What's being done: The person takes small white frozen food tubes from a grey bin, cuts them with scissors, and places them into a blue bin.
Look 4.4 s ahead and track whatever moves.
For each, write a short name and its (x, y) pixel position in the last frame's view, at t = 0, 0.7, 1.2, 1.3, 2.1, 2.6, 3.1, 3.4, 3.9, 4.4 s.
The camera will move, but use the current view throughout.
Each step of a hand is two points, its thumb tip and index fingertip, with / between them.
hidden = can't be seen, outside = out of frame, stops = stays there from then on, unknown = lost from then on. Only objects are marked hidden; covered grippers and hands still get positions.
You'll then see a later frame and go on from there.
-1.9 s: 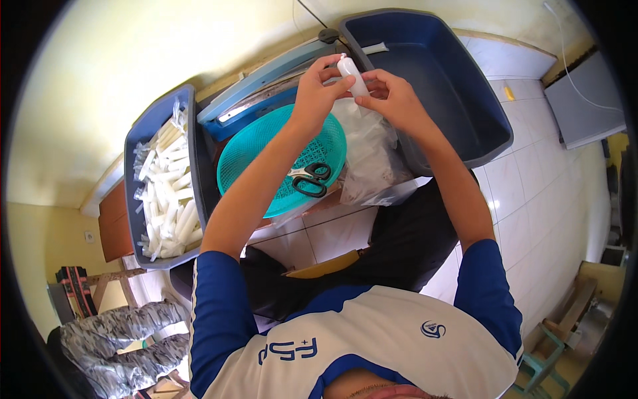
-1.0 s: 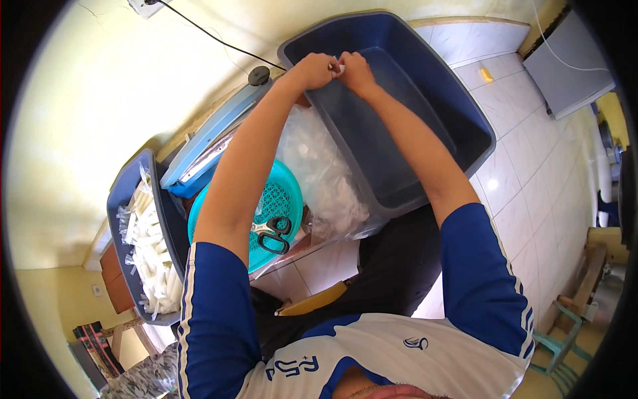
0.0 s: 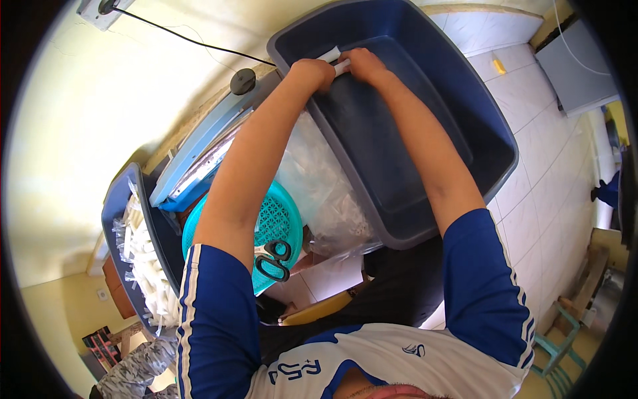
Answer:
white frozen food tube: (340, 68) (327, 60) (334, 60) (333, 60) (328, 68) stops
left hand: (319, 93)/(321, 86) (320, 91)/(315, 86) (319, 73)/(318, 69) (317, 68)/(316, 65) (271, 173)/(271, 162) (222, 269)/(221, 259) (170, 287)/(167, 279) (174, 272)/(170, 263) (178, 272)/(171, 262) (167, 268)/(153, 261)
right hand: (345, 71)/(339, 63) (332, 64)/(338, 51) (336, 67)/(336, 51) (336, 67)/(337, 48) (312, 155)/(309, 130) (245, 246)/(239, 231) (176, 276)/(173, 274) (174, 266)/(174, 263) (177, 262)/(176, 258) (157, 267)/(159, 256)

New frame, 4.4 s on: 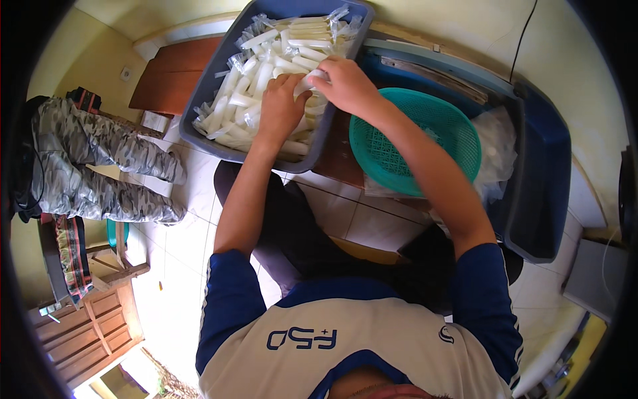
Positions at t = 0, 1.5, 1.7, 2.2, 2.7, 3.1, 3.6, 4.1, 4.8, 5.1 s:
white frozen food tube: (309, 82) (401, 135) (402, 135) (393, 110) (393, 106) (395, 112) (394, 112) (394, 114) (391, 112) (389, 111)
black-handled scissors: hidden (420, 164) (421, 163) (449, 165) (446, 162) (441, 157) (435, 151) (431, 150) stops
left hand: (307, 93)/(304, 73) (412, 126)/(414, 111) (415, 127)/(415, 115) (409, 109)/(405, 94) (403, 112)/(405, 97) (403, 118)/(407, 104) (403, 116)/(408, 108) (400, 119)/(407, 111) (395, 117)/(400, 110) (393, 118)/(397, 109)
right hand: (313, 81)/(321, 77) (427, 183)/(432, 166) (428, 180)/(431, 169) (448, 186)/(445, 173) (446, 185)/(441, 171) (442, 176)/(432, 165) (434, 168)/(429, 160) (428, 165)/(425, 160) stops

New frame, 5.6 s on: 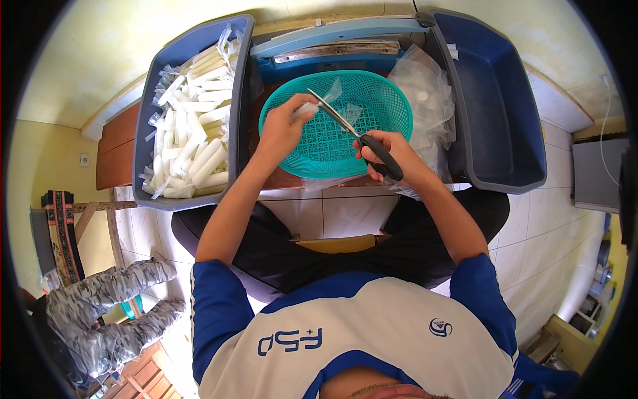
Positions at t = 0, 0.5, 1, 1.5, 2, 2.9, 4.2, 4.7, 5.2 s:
white frozen food tube: (305, 111) (306, 112) (301, 110) (309, 115) (323, 117) (506, 71) (466, 58) (459, 53) (471, 58)
black-handled scissors: (359, 138) (358, 137) (365, 132) (351, 135) (353, 136) (387, 133) stops
left hand: (311, 114)/(313, 103) (314, 117)/(316, 105) (310, 114)/(312, 103) (318, 122)/(313, 101) (319, 101)/(315, 87) (459, 56)/(445, 52) (436, 69)/(434, 71) (434, 68)/(432, 67) (462, 56)/(458, 53)
right hand: (358, 151)/(357, 150) (356, 151)/(358, 151) (362, 147)/(363, 143) (360, 146)/(361, 134) (357, 131)/(356, 124) (480, 64)/(478, 59) (447, 63)/(453, 59) (446, 60)/(451, 55) (455, 63)/(461, 59)

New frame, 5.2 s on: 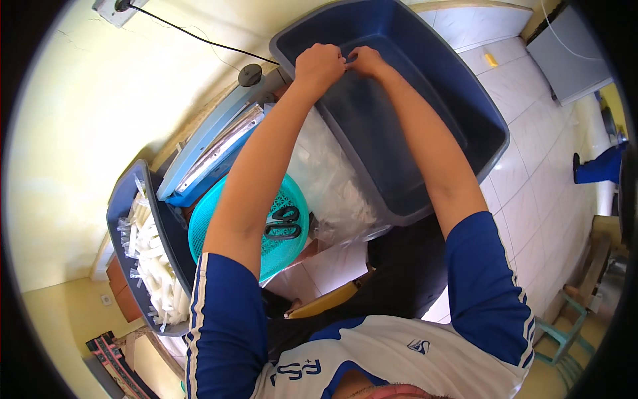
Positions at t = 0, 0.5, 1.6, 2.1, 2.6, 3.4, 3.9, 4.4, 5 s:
white frozen food tube: (355, 97) (393, 149) stops
dark blue plastic bin: (393, 108) (393, 108) (405, 97) (411, 99) (423, 91) (436, 83) (452, 74) (457, 69) (444, 76)
left hand: (337, 62)/(332, 61) (314, 103)/(312, 95) (320, 129)/(323, 107) (336, 101)/(343, 83) (354, 108)/(363, 86) (353, 115)/(365, 85) (379, 108)/(389, 92) (396, 115)/(408, 104) (404, 150)/(412, 141)
right hand: (343, 68)/(349, 57) (320, 80)/(329, 74) (323, 103)/(324, 82) (361, 127)/(356, 99) (399, 126)/(390, 103) (443, 128)/(428, 104) (473, 113)/(463, 101) (457, 113)/(446, 98) (469, 135)/(457, 126)

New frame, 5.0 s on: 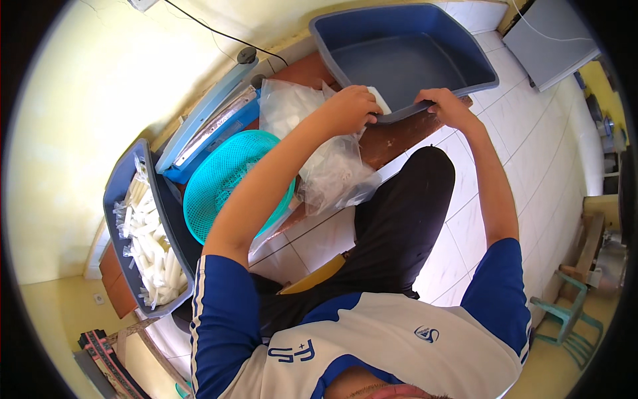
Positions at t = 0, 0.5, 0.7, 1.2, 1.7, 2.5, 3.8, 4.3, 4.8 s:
white frozen food tube: hidden hidden hidden hidden hidden hidden (154, 246) (186, 207) (223, 193)
dark blue plastic bin: (404, 60) (376, 69) (377, 70) (378, 69) (376, 69) (359, 68) stops
left hand: (372, 121)/(378, 113) (356, 149)/(362, 137) (354, 147)/(354, 132) (356, 150)/(352, 136) (356, 145)/(354, 131) (215, 225)/(212, 217) (179, 268)/(171, 261) (190, 216)/(177, 204) (223, 189)/(223, 181)
right hand: (432, 108)/(420, 101) (417, 123)/(402, 117) (405, 130)/(392, 122) (394, 143)/(384, 132) (387, 142)/(377, 128) (231, 198)/(225, 190) (180, 254)/(176, 250) (194, 212)/(187, 198) (244, 204)/(225, 190)

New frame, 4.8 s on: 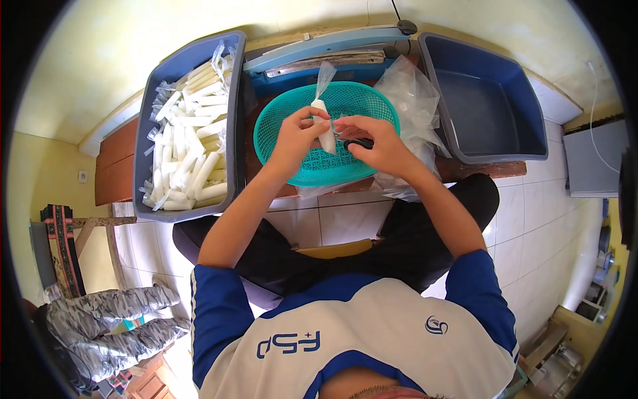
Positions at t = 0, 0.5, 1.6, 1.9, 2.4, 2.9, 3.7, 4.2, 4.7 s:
white frozen food tube: (323, 127) (308, 127) (300, 127) (299, 126) (277, 103) (280, 106) (300, 116) stops
black-handled scissors: (353, 145) (345, 141) (341, 141) (342, 140) (349, 142) (349, 136) (348, 132) stops
left hand: (328, 122)/(329, 115) (311, 128)/(303, 98) (305, 116)/(306, 105) (306, 112)/(306, 104) (290, 104)/(281, 89) (291, 107)/(286, 91) (309, 119)/(308, 103) stops
right hand: (347, 148)/(337, 124) (359, 161)/(354, 140) (356, 147)/(346, 137) (357, 149)/(345, 133) (355, 164)/(351, 147) (351, 156)/(345, 140) (348, 149)/(344, 138) (347, 147)/(346, 140) (349, 145)/(349, 141)

